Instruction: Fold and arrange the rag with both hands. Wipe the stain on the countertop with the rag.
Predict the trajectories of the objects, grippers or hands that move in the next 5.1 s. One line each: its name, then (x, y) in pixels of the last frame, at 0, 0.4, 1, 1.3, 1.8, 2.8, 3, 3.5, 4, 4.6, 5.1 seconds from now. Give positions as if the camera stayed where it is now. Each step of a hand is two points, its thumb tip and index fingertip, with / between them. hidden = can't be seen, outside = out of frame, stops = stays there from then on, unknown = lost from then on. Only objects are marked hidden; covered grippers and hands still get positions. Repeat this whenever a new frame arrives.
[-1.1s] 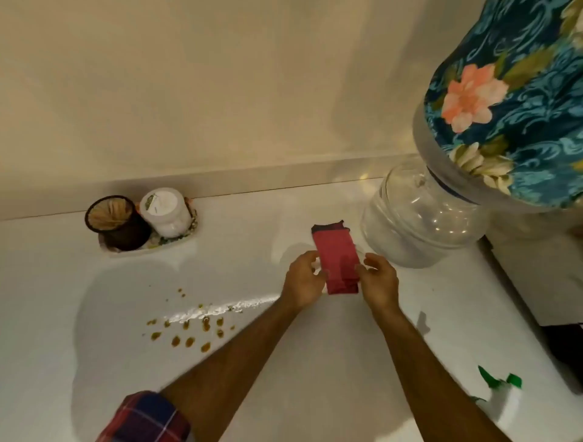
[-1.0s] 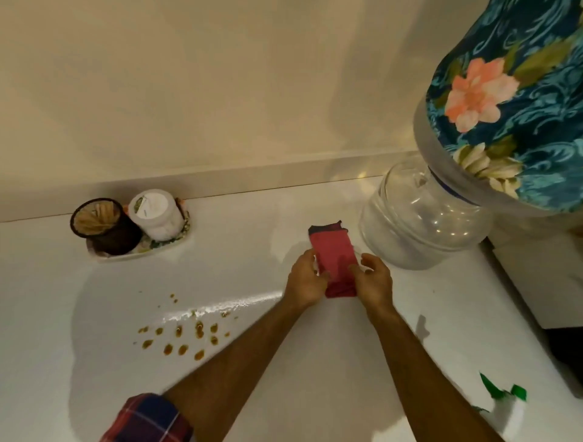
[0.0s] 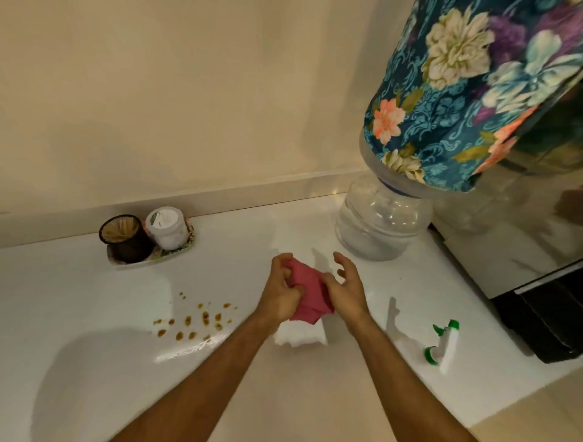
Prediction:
red rag with dark trim: (309, 291) (268, 345) (269, 331) (247, 297) (240, 319) (246, 334) (231, 342) (125, 345) (274, 331) (131, 310) (217, 359)
left hand: (297, 295)/(294, 259) (258, 361)/(257, 310) (119, 377)/(104, 345) (124, 367)/(108, 333) (123, 367)/(109, 334) (123, 369)/(108, 334) (121, 369)/(108, 334) (106, 363)/(89, 334) (117, 394)/(94, 361) (111, 390)/(84, 358) (120, 393)/(95, 360)
right hand: (320, 274)/(326, 256) (265, 322)/(259, 324) (247, 338)/(269, 313) (231, 306)/(245, 284) (226, 341)/(237, 309) (239, 345)/(240, 322) (205, 355)/(220, 330) (109, 386)/(106, 354) (259, 354)/(270, 324) (119, 347)/(121, 320) (219, 395)/(210, 360)

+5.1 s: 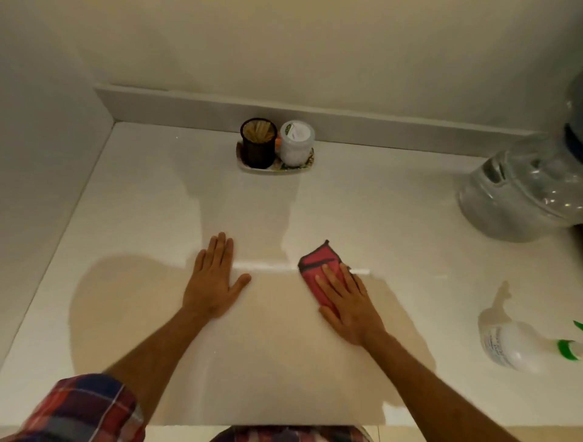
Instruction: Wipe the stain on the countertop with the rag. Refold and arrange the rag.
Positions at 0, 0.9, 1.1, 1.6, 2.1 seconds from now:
red rag with dark trim: (326, 276) (269, 273) (330, 284) (353, 298) (379, 277)
left hand: (246, 274)/(227, 241) (244, 274)/(220, 240) (247, 270)/(220, 240) (338, 311)/(317, 281) (372, 282)/(354, 253)
right hand: (323, 305)/(320, 274) (272, 304)/(266, 279) (320, 306)/(322, 279) (369, 305)/(383, 282) (396, 268)/(393, 258)

